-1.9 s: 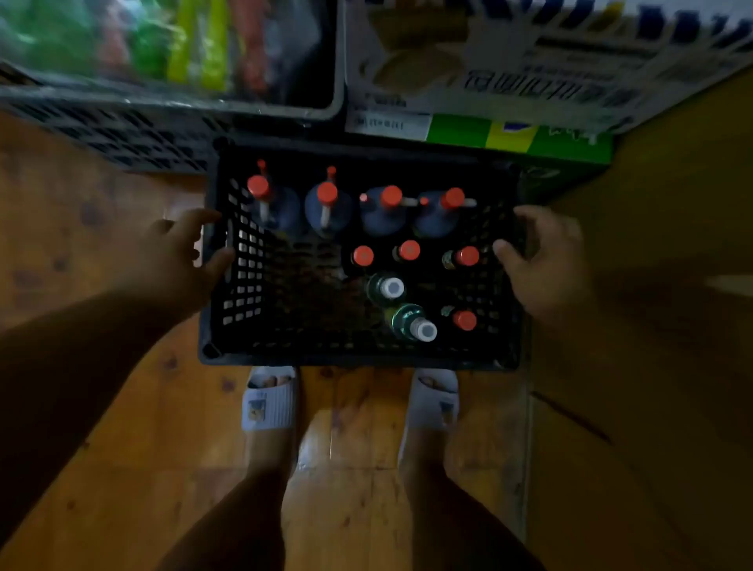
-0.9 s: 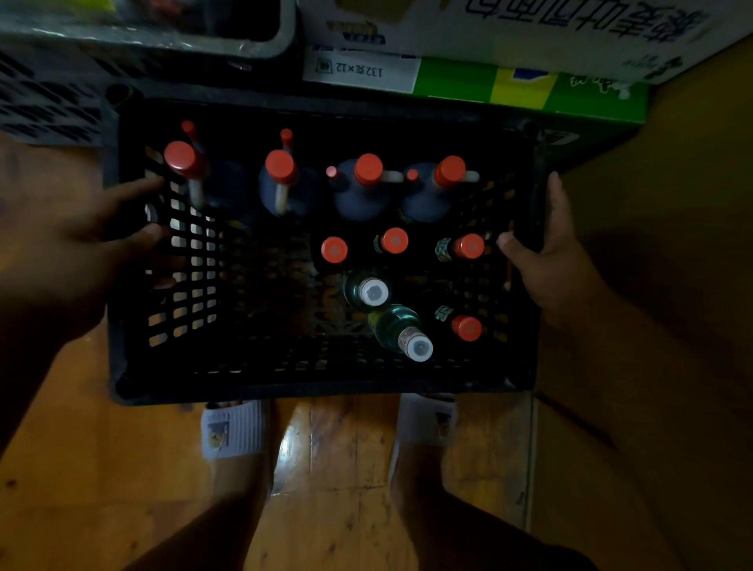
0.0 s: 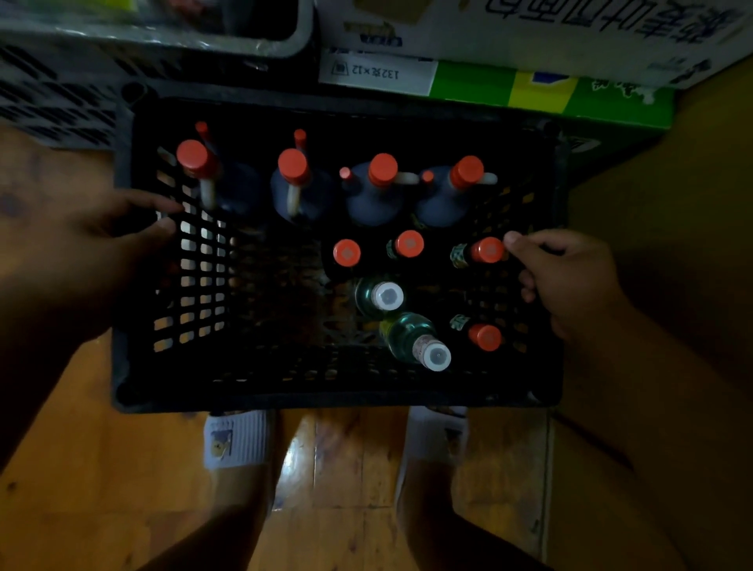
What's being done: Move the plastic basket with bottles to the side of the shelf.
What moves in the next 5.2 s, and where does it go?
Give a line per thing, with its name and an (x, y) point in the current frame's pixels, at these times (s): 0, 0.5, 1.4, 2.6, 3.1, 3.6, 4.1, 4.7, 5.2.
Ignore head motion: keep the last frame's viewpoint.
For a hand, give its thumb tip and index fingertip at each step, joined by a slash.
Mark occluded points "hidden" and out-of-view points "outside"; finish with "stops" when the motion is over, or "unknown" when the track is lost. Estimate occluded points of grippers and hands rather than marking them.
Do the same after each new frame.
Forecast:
black plastic basket: (339, 251) (271, 344) hidden hidden hidden hidden hidden hidden hidden
clear glass bottle with white cap: (378, 294) (392, 409) hidden hidden hidden hidden hidden hidden hidden
clear glass bottle with white cap: (414, 339) (474, 507) hidden hidden hidden hidden hidden hidden hidden
small dark soy sauce bottle: (344, 257) (304, 323) hidden hidden hidden hidden hidden hidden hidden
small dark soy sauce bottle: (401, 248) (448, 303) hidden hidden hidden hidden hidden hidden hidden
small dark soy sauce bottle: (466, 254) (614, 307) hidden hidden hidden hidden hidden hidden hidden
small dark soy sauce bottle: (465, 326) (596, 470) hidden hidden hidden hidden hidden hidden hidden
left hand: (168, 219)/(178, 210) outside unknown
right hand: (507, 230)/(510, 255) (739, 229)/outside unknown

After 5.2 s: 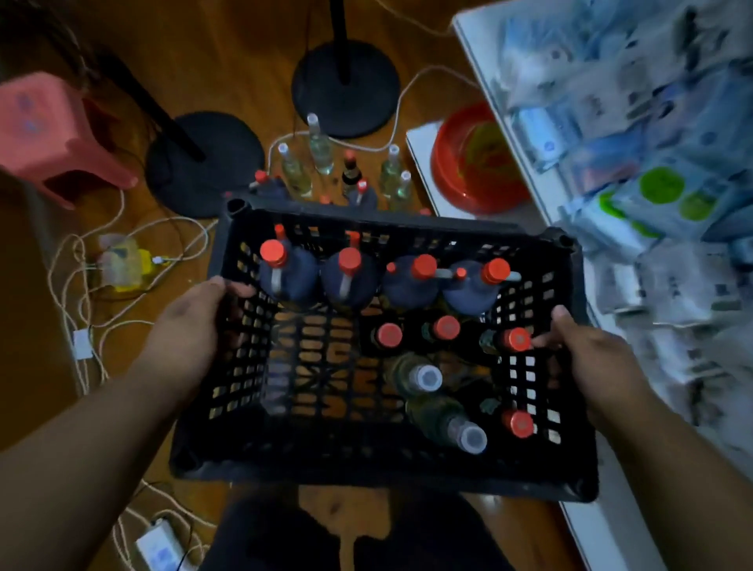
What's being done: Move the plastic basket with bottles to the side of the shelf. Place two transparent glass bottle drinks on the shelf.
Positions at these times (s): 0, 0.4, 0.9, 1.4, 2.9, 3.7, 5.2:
black plastic basket: (391, 347) (362, 335) (359, 330) (362, 323) (359, 332) (359, 332) hidden
clear glass bottle with white cap: (411, 376) (378, 361) (372, 348) (373, 343) hidden outside hidden
clear glass bottle with white cap: (442, 420) (381, 375) (375, 359) (377, 354) hidden hidden hidden
small dark soy sauce bottle: (382, 337) (362, 338) (361, 331) (363, 328) (363, 327) (363, 327) hidden
small dark soy sauce bottle: (435, 331) (395, 339) (387, 330) (387, 325) (391, 327) (391, 327) hidden
small dark soy sauce bottle: (492, 341) (424, 345) (410, 336) (409, 328) (419, 331) hidden hidden
small dark soy sauce bottle: (494, 411) (428, 393) (417, 373) (413, 362) hidden (248, 502) hidden
left hand: (218, 279)/(256, 293) (266, 281)/(287, 301) (280, 286)/(300, 304) (285, 291)/(303, 302) (372, 346)/(376, 341) outside unknown
right hand: (554, 303)/(533, 341) (473, 328)/(464, 360) (449, 312)/(446, 342) (447, 313)/(442, 339) (401, 371)/(401, 375) (413, 255)/(473, 345) unknown

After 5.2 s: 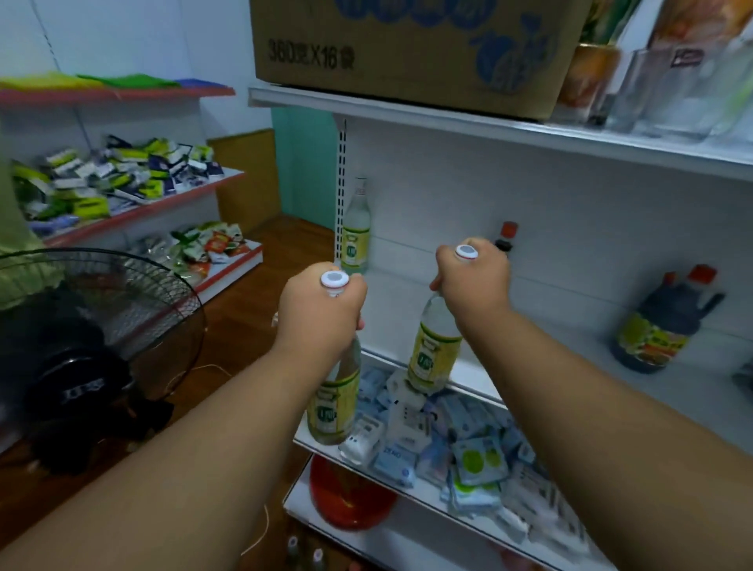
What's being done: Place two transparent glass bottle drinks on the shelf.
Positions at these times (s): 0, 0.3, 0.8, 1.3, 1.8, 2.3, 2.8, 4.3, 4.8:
clear glass bottle with white cap: (334, 383) (354, 312) (381, 299) (383, 291) (383, 273) (384, 269) (404, 281) (432, 249) (431, 248)
clear glass bottle with white cap: (438, 336) (446, 308) (443, 293) (429, 269) (401, 229) (403, 224) (404, 219) (392, 231) (394, 231)
left hand: (349, 278)/(350, 304) (372, 229)/(373, 244) (397, 230)/(392, 245) (403, 246)/(391, 241) (404, 259)/(387, 247) (404, 258)/(386, 248) (419, 249)/(411, 241) (399, 257)/(381, 243) (404, 262)/(380, 245)
right hand: (445, 256)/(450, 270) (451, 241)/(453, 258) (443, 230)/(448, 242) (411, 272)/(435, 254) (388, 243)/(413, 228) (399, 238)/(423, 225) (390, 295)/(409, 267) (418, 261)/(443, 250) (419, 265)/(446, 256)

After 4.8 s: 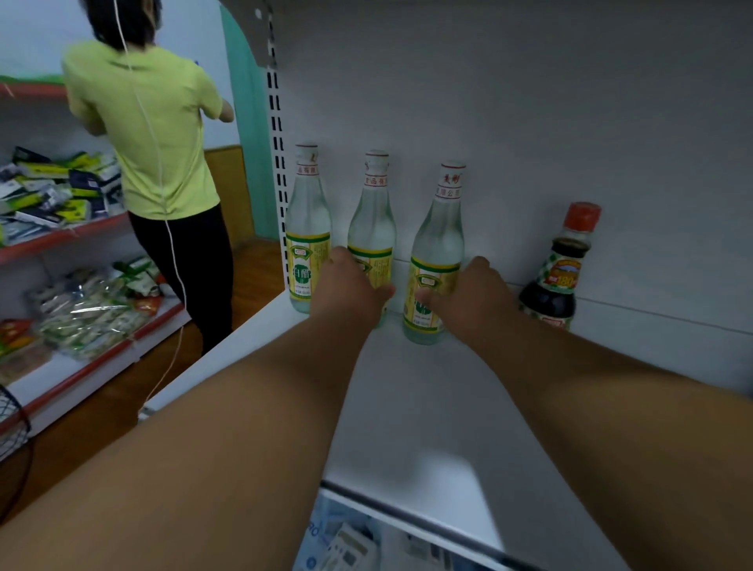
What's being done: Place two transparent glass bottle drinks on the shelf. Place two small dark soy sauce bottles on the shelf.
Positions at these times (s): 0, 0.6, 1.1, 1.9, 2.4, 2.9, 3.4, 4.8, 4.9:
clear glass bottle with white cap: (434, 261) (427, 282) (427, 282) hidden hidden hidden hidden hidden hidden
clear glass bottle with white cap: (372, 238) (367, 271) (367, 271) hidden hidden hidden hidden hidden hidden
left hand: (391, 288)/(349, 261) outside/(350, 514) unknown
right hand: (417, 292)/(461, 274) outside/(490, 455) unknown

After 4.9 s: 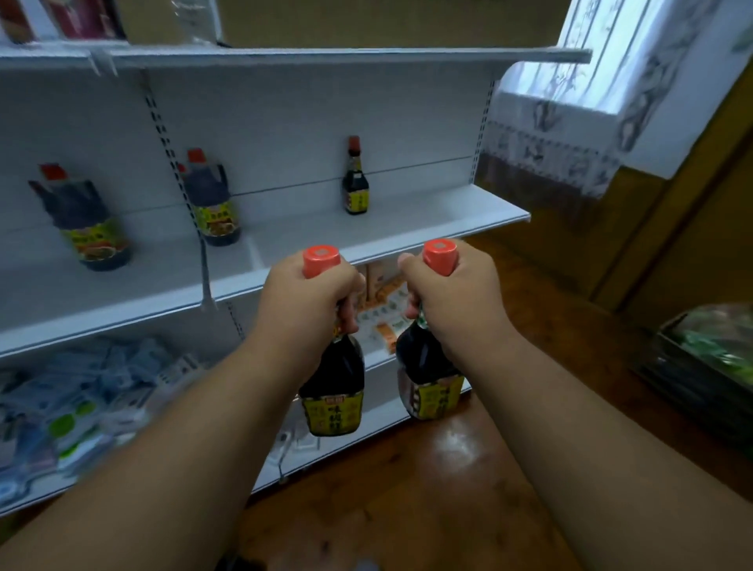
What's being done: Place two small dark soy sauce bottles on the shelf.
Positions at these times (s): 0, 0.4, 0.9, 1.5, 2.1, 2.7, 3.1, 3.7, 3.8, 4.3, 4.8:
small dark soy sauce bottle: (331, 363) (426, 225) (464, 169) (429, 170) (423, 171) (402, 170) (395, 167) (393, 165) (392, 165) (399, 158) (406, 160)
small dark soy sauce bottle: (431, 353) (497, 250) (490, 182) (449, 179) (443, 180) (422, 172) (414, 167) (413, 164) (413, 164) (416, 161) (427, 156)
left hand: (359, 281)/(346, 299) (442, 191)/(431, 200) (452, 158)/(455, 158) (423, 160)/(424, 163) (420, 169)/(412, 165) (403, 186)/(385, 175) (396, 179)/(375, 168) (393, 178)/(372, 166) (393, 177)/(372, 165) (407, 193)/(393, 184) (418, 203)/(404, 193)
right hand: (403, 257)/(417, 271) (483, 191)/(488, 202) (473, 150)/(477, 155) (433, 154)/(439, 162) (434, 187)/(437, 177) (416, 183)/(418, 170) (409, 177)/(413, 165) (408, 175)/(412, 164) (407, 175)/(412, 163) (414, 177)/(417, 163) (419, 191)/(413, 183)

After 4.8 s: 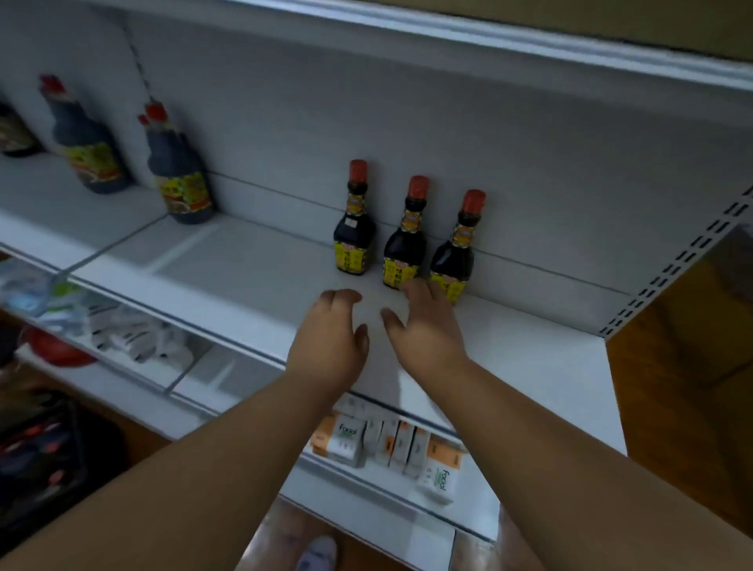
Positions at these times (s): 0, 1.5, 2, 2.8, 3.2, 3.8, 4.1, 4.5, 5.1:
small dark soy sauce bottle: hidden hidden outside (55, 450) outside outside outside outside (221, 488)
small dark soy sauce bottle: hidden (56, 486) (56, 486) (64, 482) (25, 474) outside outside outside outside
left hand: (361, 325)/(354, 294) outside outside (62, 451)/(63, 441) outside outside outside outside (272, 418)/(254, 401)
right hand: (384, 307)/(399, 285) outside outside (63, 483)/(68, 478) (21, 475)/(32, 470) outside outside outside (399, 475)/outside

